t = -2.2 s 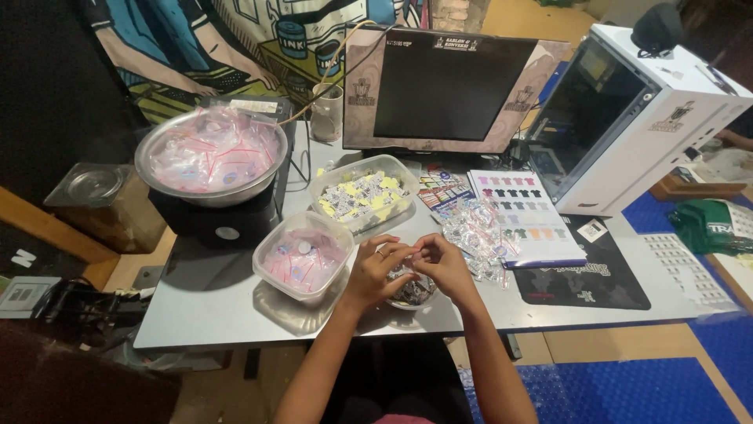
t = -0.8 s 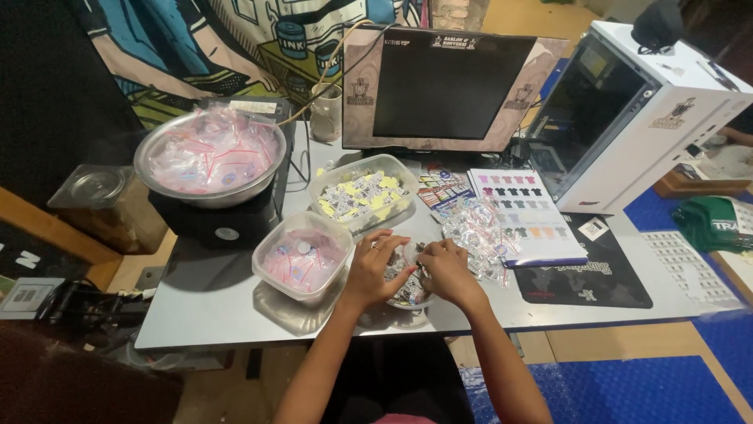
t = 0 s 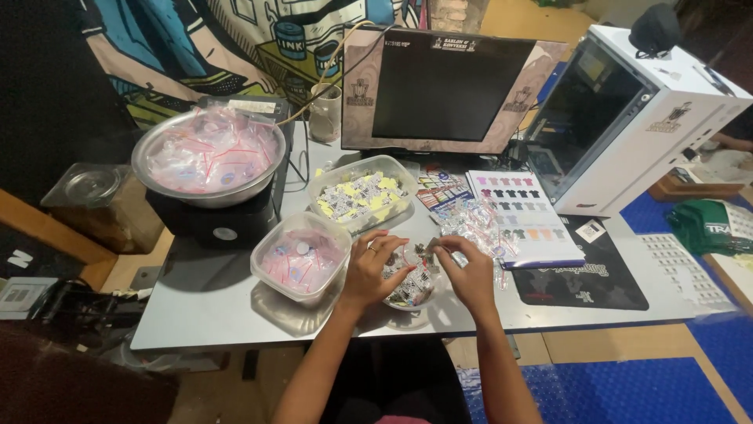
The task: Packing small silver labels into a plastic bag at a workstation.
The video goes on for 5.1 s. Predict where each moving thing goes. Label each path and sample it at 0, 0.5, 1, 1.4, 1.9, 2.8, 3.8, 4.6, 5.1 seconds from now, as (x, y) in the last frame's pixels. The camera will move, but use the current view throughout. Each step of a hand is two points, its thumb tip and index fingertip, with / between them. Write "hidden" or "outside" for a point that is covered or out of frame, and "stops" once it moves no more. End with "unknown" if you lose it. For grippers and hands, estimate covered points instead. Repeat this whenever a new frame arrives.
small silver label: (429, 252) (414, 256) (415, 254) hidden hidden hidden hidden hidden hidden
left hand: (412, 266)/(406, 242) (412, 269)/(411, 245) (414, 272)/(413, 249) (414, 272)/(413, 247) (394, 251)/(399, 231) (404, 257)/(403, 240) (401, 254)/(402, 236) (419, 276)/(416, 250) (407, 258)/(399, 234)
right hand: (433, 250)/(437, 243) (412, 261)/(418, 255) (410, 264)/(422, 253) (409, 266)/(418, 244) (412, 263)/(423, 243) (410, 272)/(418, 250) (418, 266)/(422, 246) (411, 267)/(414, 239) (416, 269)/(415, 259)

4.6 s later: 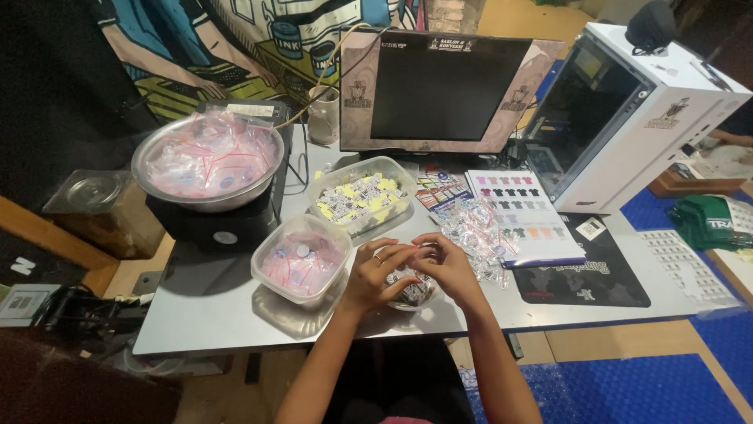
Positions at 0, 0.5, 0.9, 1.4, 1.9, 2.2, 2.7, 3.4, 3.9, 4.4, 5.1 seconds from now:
small clear zip bag: (406, 264) (391, 260) (392, 260) (392, 260) (398, 261) (398, 262) (401, 261) stops
left hand: (419, 277)/(415, 250) (406, 259)/(398, 234) (408, 262)/(400, 238) (409, 262)/(400, 237) (412, 265)/(406, 240) (412, 267)/(407, 241) (412, 267)/(409, 244) (415, 271)/(415, 250) (416, 273)/(415, 250) (390, 252)/(394, 232) (398, 254)/(394, 235)
right hand: (410, 267)/(412, 239) (416, 269)/(414, 259) (419, 287)/(414, 272) (421, 267)/(410, 255) (434, 253)/(429, 233) (422, 254)/(424, 247) (412, 258)/(418, 253) (411, 259)/(421, 248) (410, 264)/(419, 245) (416, 263)/(427, 245) (410, 269)/(417, 249)

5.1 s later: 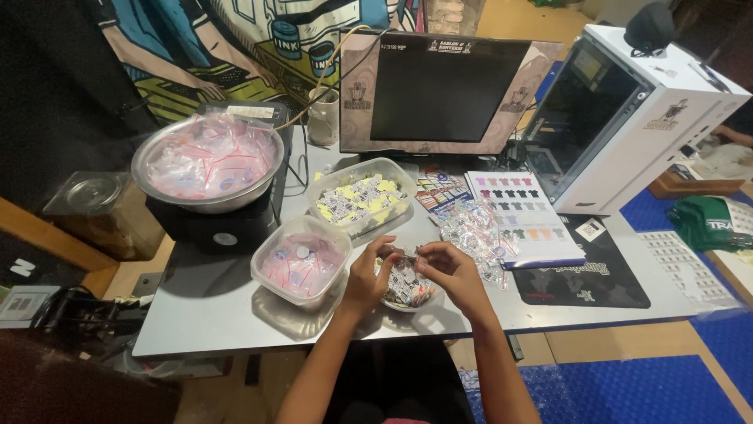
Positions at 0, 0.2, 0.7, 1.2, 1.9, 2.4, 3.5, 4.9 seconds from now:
left hand: (397, 256)/(393, 237) (400, 256)/(394, 234) (392, 256)/(393, 235) (393, 254)/(397, 239) (412, 268)/(409, 249) (418, 283)/(415, 257) (408, 263)/(397, 239) (412, 267)/(409, 244)

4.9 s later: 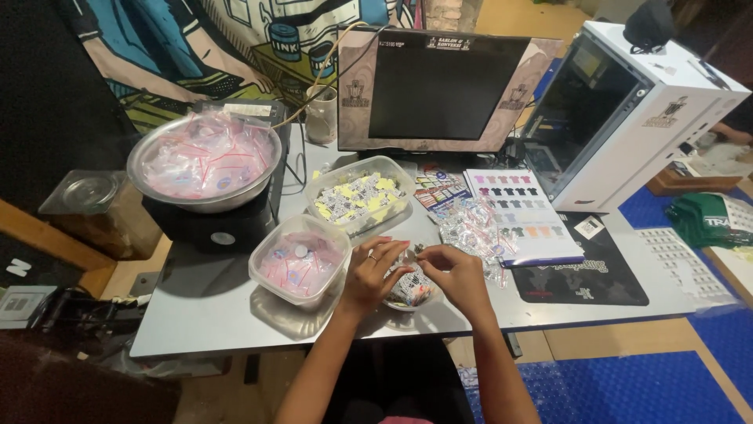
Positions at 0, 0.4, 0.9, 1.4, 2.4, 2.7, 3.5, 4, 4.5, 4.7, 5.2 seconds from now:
left hand: (412, 266)/(408, 243) (415, 271)/(412, 250) (409, 265)/(402, 234) (395, 254)/(394, 232) (394, 253)/(386, 232) (398, 257)/(390, 233) (397, 255)/(395, 239) (405, 258)/(400, 259) (394, 249)/(390, 238) (397, 252)/(392, 239) (400, 255)/(403, 248)
right hand: (420, 266)/(418, 256) (410, 264)/(417, 259) (407, 264)/(421, 248) (411, 266)/(424, 250) (422, 264)/(424, 253) (422, 267)/(426, 259) (419, 263)/(422, 254) (421, 254)/(417, 245) (405, 259)/(406, 256) (407, 260)/(407, 257) (415, 253)/(418, 249)

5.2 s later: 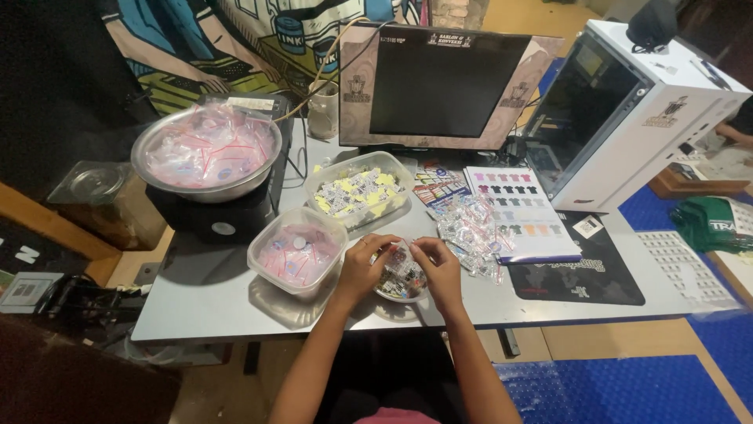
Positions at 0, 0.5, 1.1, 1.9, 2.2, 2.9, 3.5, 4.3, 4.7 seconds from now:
small clear zip bag: (399, 258) (398, 253) (391, 257) (377, 263) (376, 274) (393, 284) (391, 285) (395, 287) (396, 278)
small silver label: hidden hidden hidden hidden hidden (424, 276) (422, 281) (405, 279) hidden
left hand: (395, 248)/(399, 240) (411, 263)/(404, 233) (407, 262)/(400, 237) (394, 262)/(380, 240) (391, 277)/(377, 252) (407, 290)/(392, 268) (407, 289)/(393, 266) (407, 289)/(401, 272) (381, 272)/(370, 247)
right hand: (410, 246)/(413, 243) (413, 247)/(417, 249) (404, 251)/(402, 250) (410, 290)/(406, 277) (408, 286)/(414, 283) (422, 276)/(425, 273) (427, 285)/(440, 275) (408, 286)/(410, 282) (414, 282)/(424, 274)

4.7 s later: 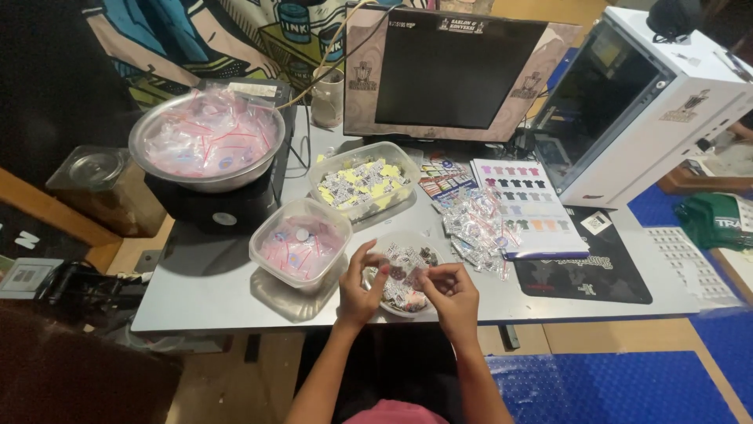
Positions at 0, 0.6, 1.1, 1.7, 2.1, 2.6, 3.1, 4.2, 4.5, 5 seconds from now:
left hand: (386, 268)/(375, 241) (399, 280)/(382, 251) (401, 280)/(379, 250) (392, 269)/(383, 254) (416, 297)/(400, 259) (409, 297)/(390, 262) (412, 291)/(396, 260) (419, 295)/(412, 270) (415, 291)/(410, 269) (413, 292)/(410, 271)
right hand: (419, 278)/(429, 270) (412, 284)/(417, 278) (414, 285)/(414, 279) (411, 287)/(409, 280) (414, 283)/(415, 281) (418, 272)/(417, 262) (427, 285)/(426, 280) (409, 287)/(421, 265) (414, 283)/(423, 264) (411, 285)/(416, 266)

